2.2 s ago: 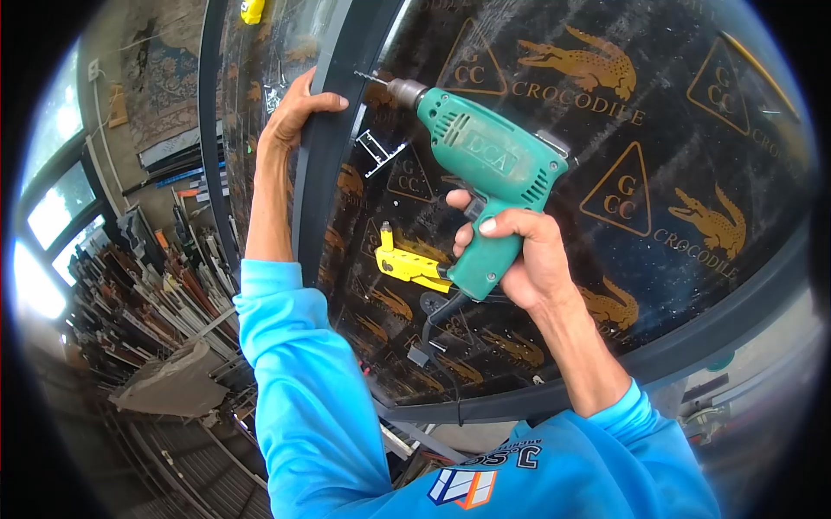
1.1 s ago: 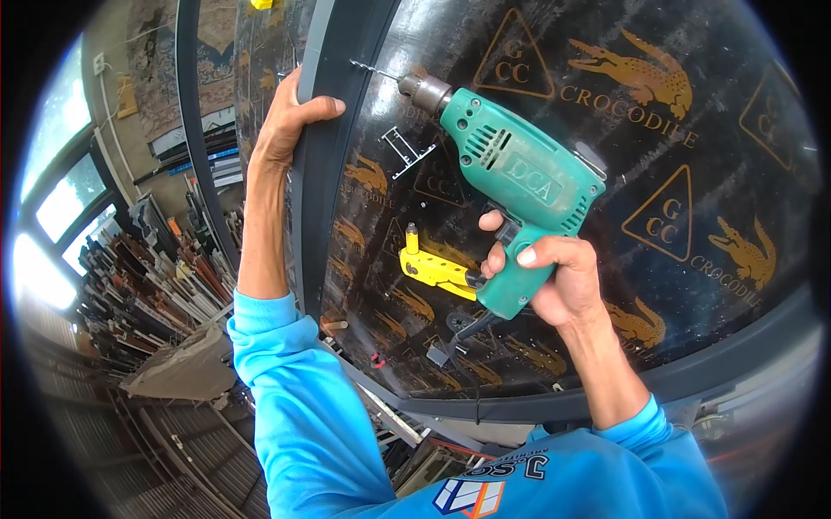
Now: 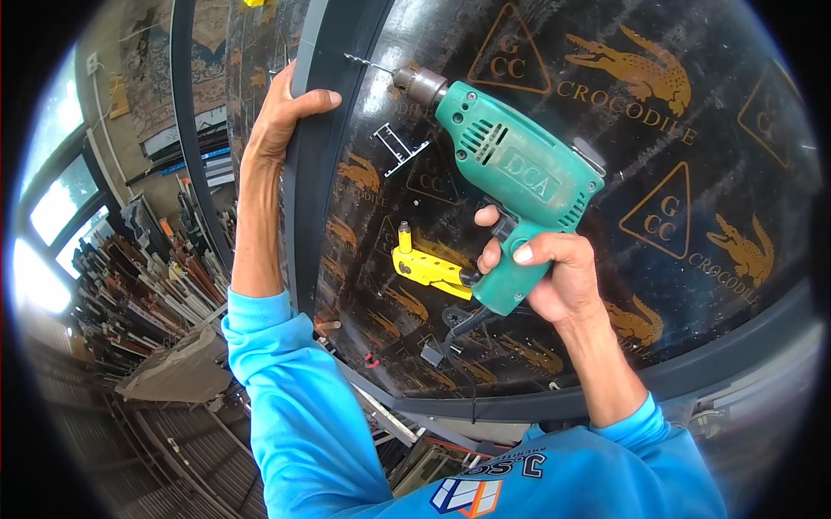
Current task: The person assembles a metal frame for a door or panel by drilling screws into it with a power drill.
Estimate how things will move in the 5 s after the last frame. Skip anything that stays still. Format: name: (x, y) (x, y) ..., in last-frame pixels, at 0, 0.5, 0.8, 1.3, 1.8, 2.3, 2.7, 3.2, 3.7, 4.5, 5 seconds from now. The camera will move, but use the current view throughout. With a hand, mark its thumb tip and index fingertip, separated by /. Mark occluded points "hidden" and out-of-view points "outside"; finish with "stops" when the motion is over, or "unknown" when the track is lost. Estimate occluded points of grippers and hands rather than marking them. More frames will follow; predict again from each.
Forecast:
green electric drill: (519, 162) (518, 167) (521, 164) (523, 158) (526, 156) (515, 168) (516, 172) (513, 179) (499, 181) (521, 172) (516, 170)
left hand: (332, 99)/(333, 68) (340, 95)/(333, 65) (347, 98)/(346, 66) (330, 102)/(329, 68) (326, 106)/(331, 62) (327, 107)/(334, 66) (327, 107)/(333, 64) (339, 100)/(341, 66) (337, 97)/(342, 58) (356, 99)/(364, 65) (355, 97)/(358, 65)
right hand: (525, 254)/(495, 194) (514, 250)/(497, 188) (514, 249)/(500, 189) (526, 249)/(502, 187) (532, 249)/(503, 189) (518, 260)/(491, 201) (516, 261)/(492, 198) (504, 260)/(493, 197) (489, 270)/(475, 200) (512, 264)/(499, 187) (509, 261)/(492, 189)

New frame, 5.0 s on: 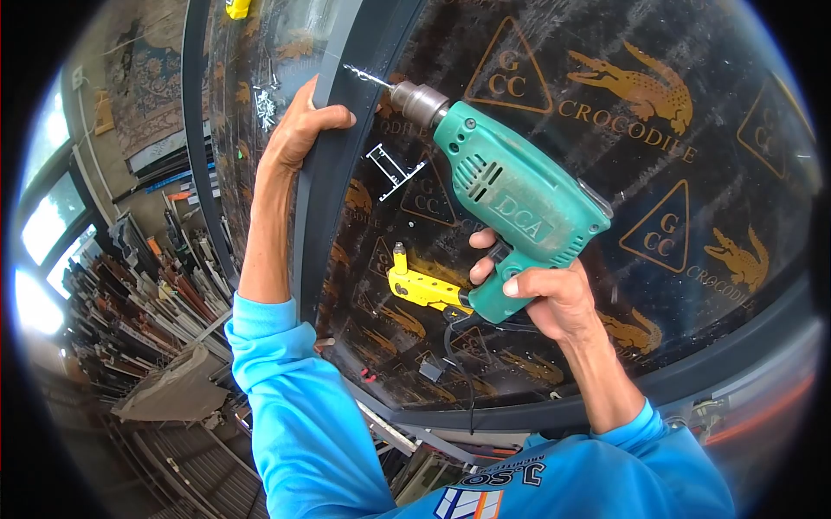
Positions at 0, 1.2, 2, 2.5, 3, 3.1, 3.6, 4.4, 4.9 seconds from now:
green electric drill: (518, 195) (507, 211) (516, 179) (537, 207) (654, 248) (642, 264) (616, 251) (379, 383) (387, 383)
small aluminium bracket: (393, 170) (393, 170) (393, 170) (393, 170) (384, 179) (381, 189) (494, 446) (458, 426) hidden
left hand: (347, 118)/(348, 82) (348, 109)/(350, 77) (347, 117)/(355, 78) (354, 111)/(345, 69) (401, 187)/(379, 175) (398, 205)/(380, 195) (485, 451)/(483, 448) (439, 429)/(453, 419) (355, 394)/(346, 391)
right hand: (514, 288)/(493, 213) (487, 304)/(486, 240) (507, 286)/(488, 210) (528, 313)/(505, 233) (643, 354)/(615, 285) (637, 365)/(611, 292) (642, 333)/(602, 292) (384, 404)/(386, 395) (310, 339)/(275, 332)

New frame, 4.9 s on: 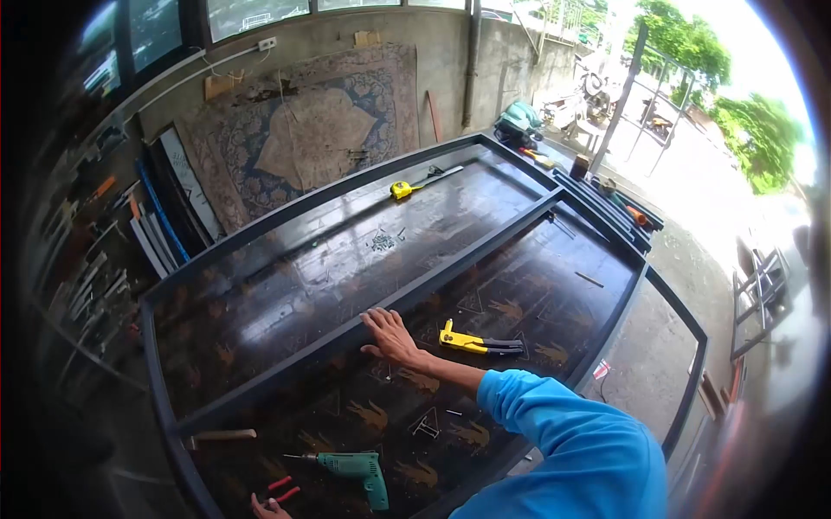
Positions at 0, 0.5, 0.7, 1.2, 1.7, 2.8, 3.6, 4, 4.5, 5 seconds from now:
large dark grey metal frame: (396, 305) (396, 305) (396, 305) (396, 305) (396, 305) (396, 305) (396, 305) (396, 305) (372, 325) (354, 324)
wooden-handled mallet: (218, 436) (224, 442) (240, 449) (297, 432) hidden (283, 429) stops
left hand: (271, 497)/(251, 493) (260, 449)/(247, 441) (279, 456)/(267, 448) (342, 430)/(323, 421) (447, 314)/(433, 315) (454, 247)/(451, 243) (460, 254)/(455, 254) (453, 497)/(456, 509) (441, 495)/outside (413, 485)/(389, 504)
right hand: (365, 347)/(364, 313) (348, 328)/(346, 324) (349, 330)/(346, 324) (404, 363)/(400, 337) (578, 256)/(586, 245) (603, 280)/(606, 264) (604, 329)/(599, 304) (590, 354)/(578, 337) (543, 410)/(534, 404) (524, 398)/(514, 390)

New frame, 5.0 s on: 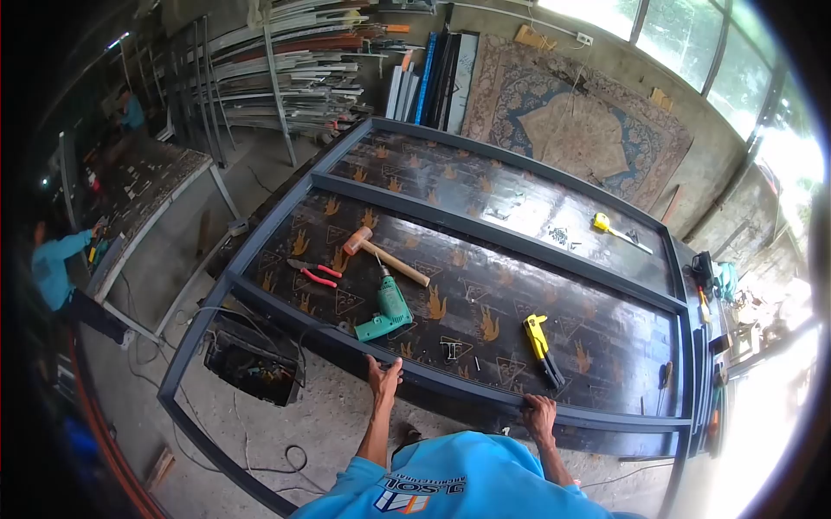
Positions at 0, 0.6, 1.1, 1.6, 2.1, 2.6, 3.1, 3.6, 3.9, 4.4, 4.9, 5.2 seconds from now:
large dark grey metal frame: (500, 240) (503, 228) (453, 300) stops
left hand: (400, 360)/(367, 356) (396, 331)/(366, 321) (362, 436)/(354, 437) (403, 480)/(398, 478) (363, 505)/(360, 506) (323, 511)/(324, 512) outside (154, 473)/(157, 476) (122, 407)/(124, 408) (130, 311)/(132, 313) (163, 271)/(162, 274) (197, 218)/(196, 219)
right hand: (523, 410)/(525, 397) (513, 382)/(514, 369) (483, 414)/(480, 399) (483, 454)/(480, 437) (430, 466)/(429, 453) (371, 479)/(366, 471) (218, 494)/(218, 489) (146, 428)/(146, 422) (162, 401)/(168, 401) (173, 371)/(176, 375) (197, 270)/(205, 273) (202, 291)/(204, 294)

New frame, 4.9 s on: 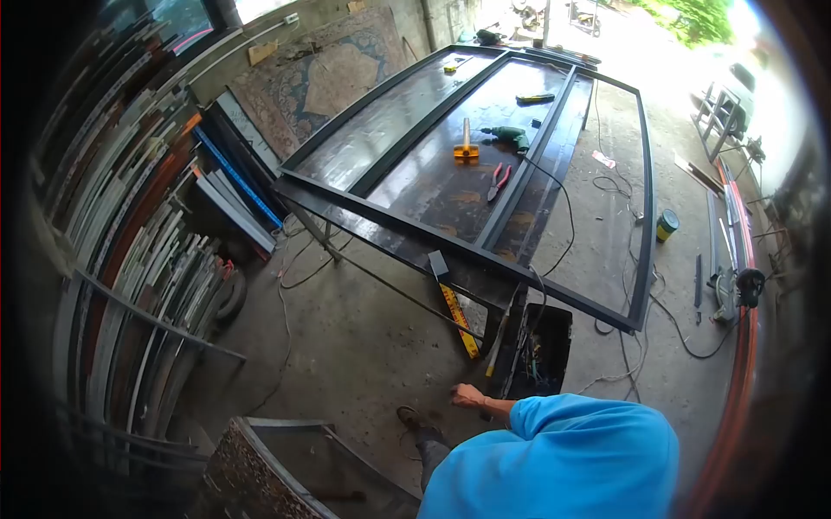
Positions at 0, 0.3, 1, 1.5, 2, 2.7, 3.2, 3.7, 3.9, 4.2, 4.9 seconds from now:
green electric drill: (509, 135) (509, 135) (509, 135) (505, 133) (532, 149) (546, 227) hidden hidden hidden hidden hidden
small aluminium bracket: hidden hidden (398, 196) (414, 173) (419, 174) (428, 179) (440, 170) stops
small aluminium bracket: (534, 120) (534, 120) (534, 120) (534, 120) (534, 120) (534, 120) (534, 120) (530, 120) (474, 95) (384, 101) (369, 171)
left hand: (433, 503)/(435, 508) (334, 449)/(333, 454) (399, 191)/(394, 183) (413, 170)/(408, 154) (420, 172)/(418, 159) (431, 178)/(432, 161) (511, 124)/(513, 114) (534, 122)/(534, 117) (469, 89)/(478, 87) (375, 93)/(389, 90) (369, 175)/(375, 168)
right hand: (451, 402)/(450, 393) (477, 395)/(480, 394) (483, 173)/(488, 170) (507, 147)/(516, 138) (536, 154)/(541, 140) (522, 260)/(539, 263) (410, 372)/(410, 376) (435, 340)/(440, 344) (438, 339)/(447, 340) (401, 346)/(414, 343) (339, 364)/(348, 368)

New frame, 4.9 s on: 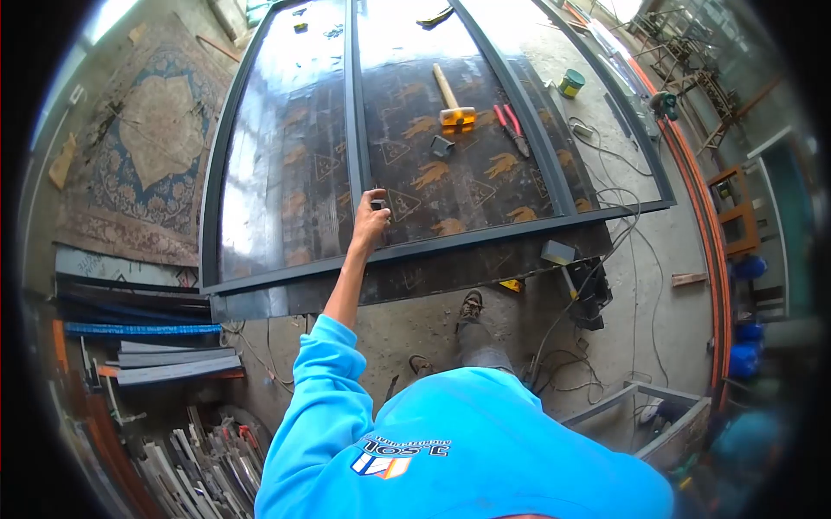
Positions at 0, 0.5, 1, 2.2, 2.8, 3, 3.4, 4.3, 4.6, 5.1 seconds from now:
green electric drill: hidden (564, 338) (663, 337) (239, 201) (209, 217) (216, 214) (222, 208) (314, 172) (301, 167) (291, 129)
small aluminium bracket: (441, 147) (442, 147) (268, 191) (263, 210) (263, 210) (263, 210) (263, 210) hidden hidden hidden
small aluminium bracket: (379, 204) (437, 146) (261, 197) hidden hidden hidden hidden (179, 189) (205, 107) (296, 60)
left hand: (392, 209)/(384, 194) (455, 148)/(435, 142) (272, 194)/(272, 195) (235, 404)/(236, 409) (205, 398)/(202, 405) (180, 351)/(177, 353) (215, 320)/(209, 316) (179, 189)/(181, 187) (205, 104)/(209, 102) (296, 65)/(303, 51)
right hand: (534, 406)/(540, 400) (549, 362)/(553, 365) (643, 351)/(640, 354) (266, 236)/(269, 239) (222, 242)/(232, 234) (225, 241)/(243, 229) (222, 238)/(247, 226) (285, 190)/(305, 195) (273, 184)/(285, 178) (367, 70)/(381, 67)

